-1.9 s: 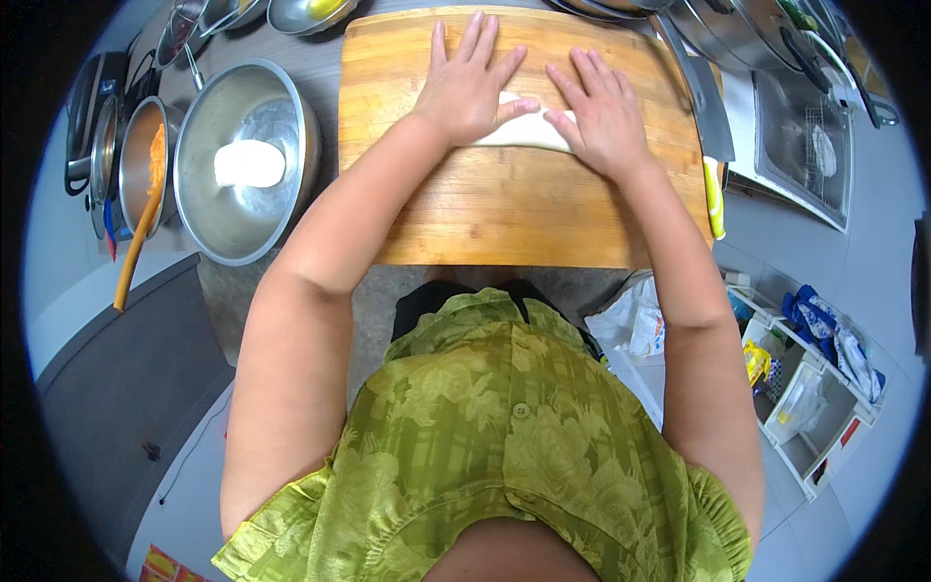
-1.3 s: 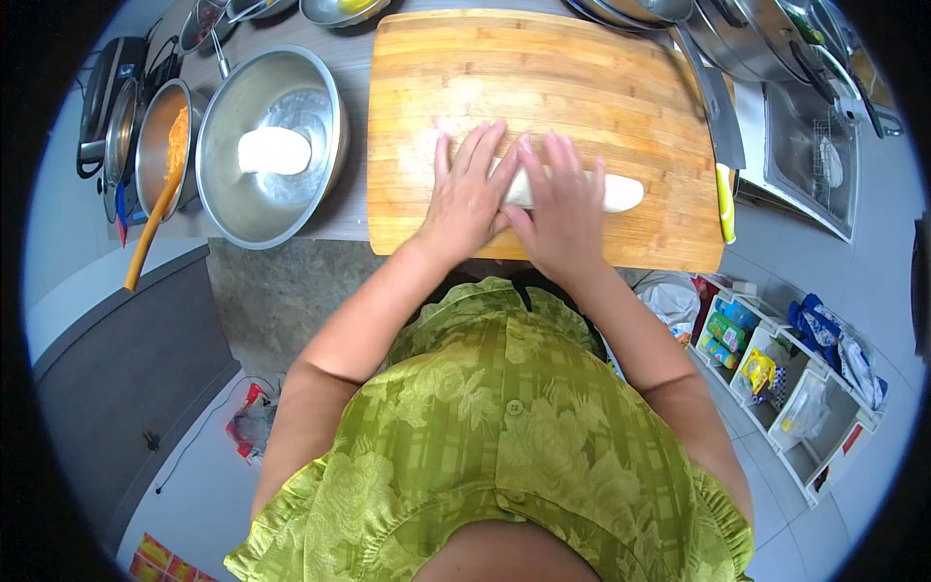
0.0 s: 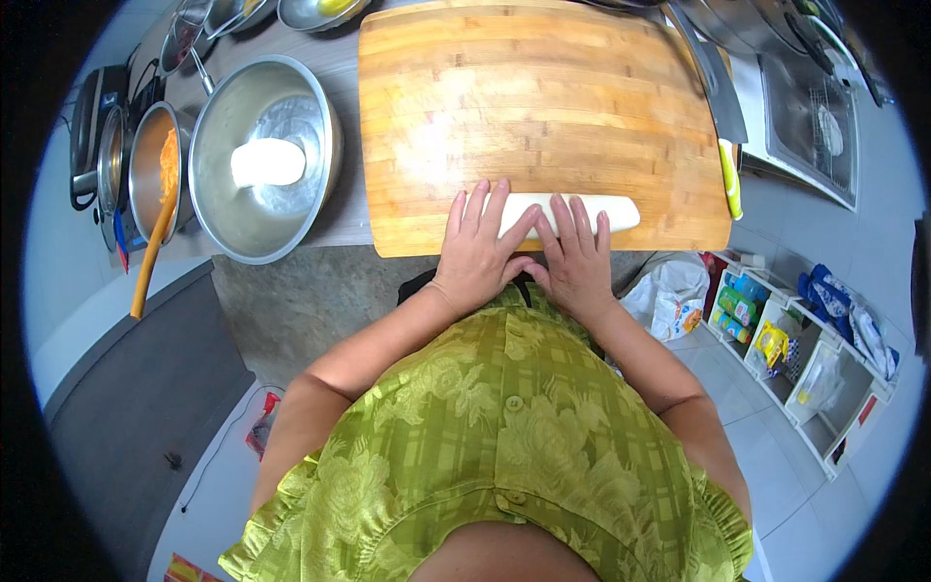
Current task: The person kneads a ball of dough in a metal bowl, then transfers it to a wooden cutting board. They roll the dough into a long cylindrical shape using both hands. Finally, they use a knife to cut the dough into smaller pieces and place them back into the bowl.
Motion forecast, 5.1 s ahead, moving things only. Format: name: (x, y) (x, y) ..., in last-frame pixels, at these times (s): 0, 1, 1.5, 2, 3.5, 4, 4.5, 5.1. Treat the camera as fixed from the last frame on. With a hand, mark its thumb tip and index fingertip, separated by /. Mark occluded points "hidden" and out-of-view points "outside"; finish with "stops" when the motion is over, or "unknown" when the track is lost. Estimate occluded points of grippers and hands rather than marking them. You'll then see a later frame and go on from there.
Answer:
white dough log: (544, 215) (553, 189) (547, 138) (549, 146) (554, 179) (547, 133) (549, 129) (549, 177)
left hand: (526, 256)/(535, 201) (506, 215)/(544, 183) (543, 139)/(538, 86) (521, 156)/(554, 127) (515, 232)/(535, 195) (526, 146)/(525, 90) (522, 151)/(537, 104) (534, 204)/(529, 149)
right hand: (525, 259)/(536, 206) (563, 233)/(560, 185) (566, 136)/(581, 85) (570, 168)/(567, 116) (554, 244)/(548, 191) (550, 144)/(553, 85) (563, 154)/(564, 97) (528, 216)/(532, 154)

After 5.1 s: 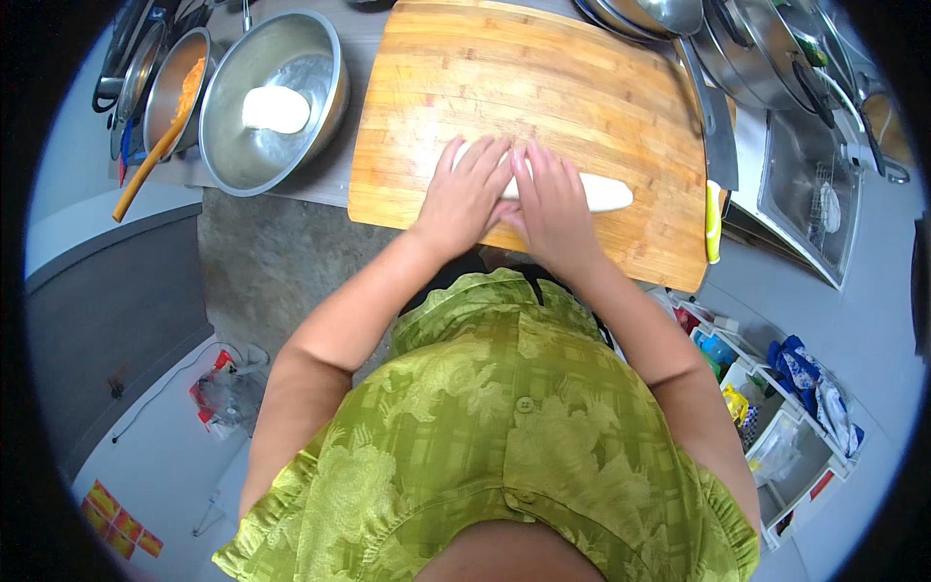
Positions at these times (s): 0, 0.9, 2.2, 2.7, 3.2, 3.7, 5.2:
white dough log: (529, 182) (534, 123) (508, 182) (491, 135) (500, 162) (487, 175) (501, 163)
left hand: (510, 206)/(517, 152) (521, 113)/(528, 52) (434, 181)/(462, 151) (467, 172)/(459, 93) (478, 207)/(493, 146) (469, 204)/(485, 146) (485, 166)/(513, 109)
right hand: (501, 216)/(518, 157) (548, 109)/(574, 65) (588, 219)/(584, 183) (569, 177)/(599, 116) (559, 188)/(546, 155) (510, 206)/(515, 151) (498, 163)/(515, 109)

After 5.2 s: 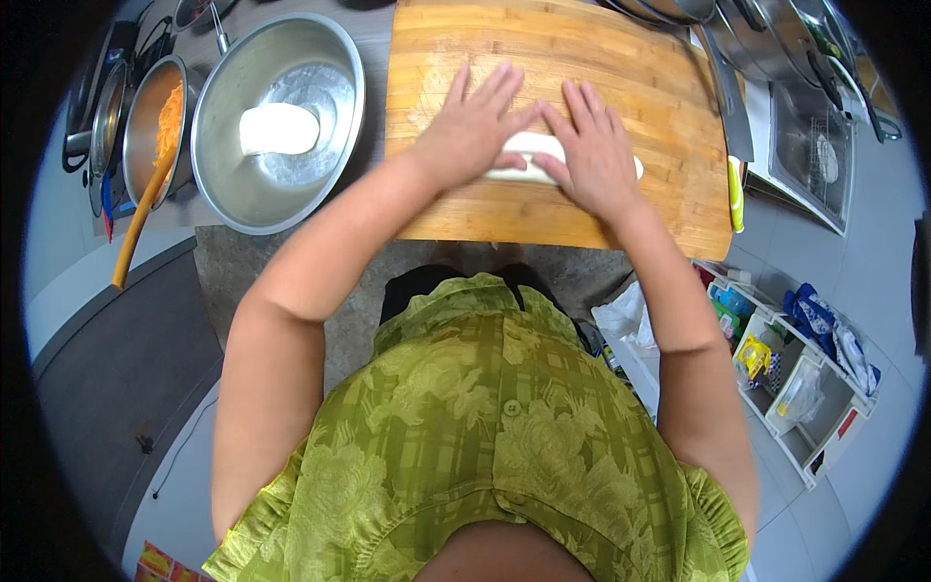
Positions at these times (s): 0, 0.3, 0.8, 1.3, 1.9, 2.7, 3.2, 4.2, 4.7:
white dough log: (535, 157) (532, 209) (539, 144) (543, 160) (535, 168) (539, 170) (542, 161) (544, 178) (540, 151)
left hand: (519, 162)/(542, 101) (505, 243)/(536, 203) (533, 142)/(528, 71) (517, 173)/(545, 129) (526, 187)/(527, 121) (516, 188)/(539, 147) (538, 164)/(531, 104) (509, 226)/(522, 176) (505, 168)/(506, 116)
right hand: (532, 157)/(543, 100) (530, 260)/(542, 206) (556, 136)/(585, 84) (559, 186)/(561, 132) (526, 166)/(551, 114) (541, 200)/(550, 146) (560, 171)/(578, 122) (564, 235)/(577, 184) (505, 153)/(525, 100)

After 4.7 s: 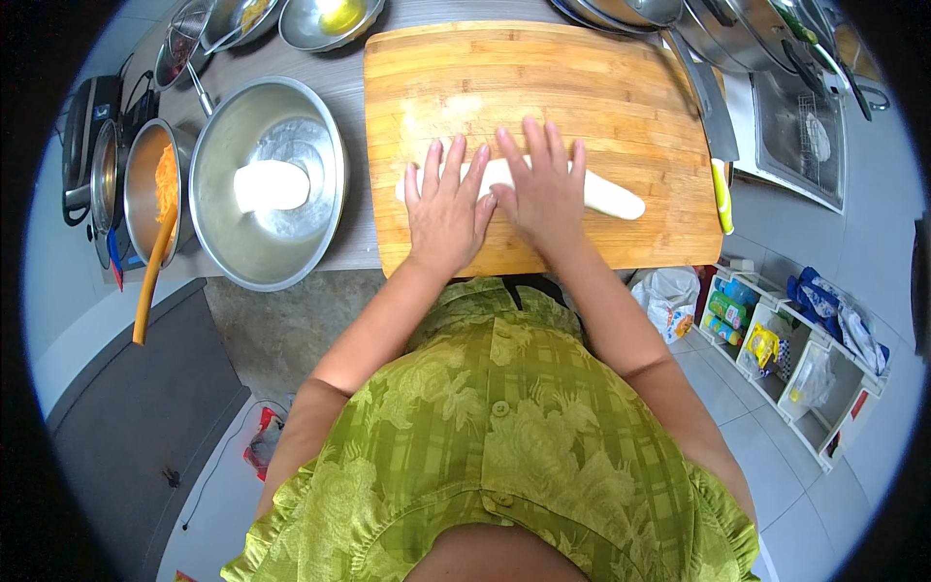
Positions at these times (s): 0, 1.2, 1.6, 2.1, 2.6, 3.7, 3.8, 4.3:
white dough log: (521, 179) (524, 200) (527, 152) (529, 146) (533, 192) (531, 183) (530, 186) (529, 200)
left hand: (489, 199)/(484, 149) (534, 226)/(523, 172) (510, 116)/(482, 70) (504, 135)/(503, 92) (505, 229)/(492, 183) (470, 209)/(460, 159) (469, 218)/(459, 170) (515, 219)/(517, 171)
right hand: (488, 185)/(502, 131) (523, 232)/(540, 181) (540, 136)/(565, 87) (561, 145)/(572, 94) (572, 228)/(598, 178) (597, 236)/(607, 189) (598, 247)/(608, 201) (503, 236)/(513, 182)

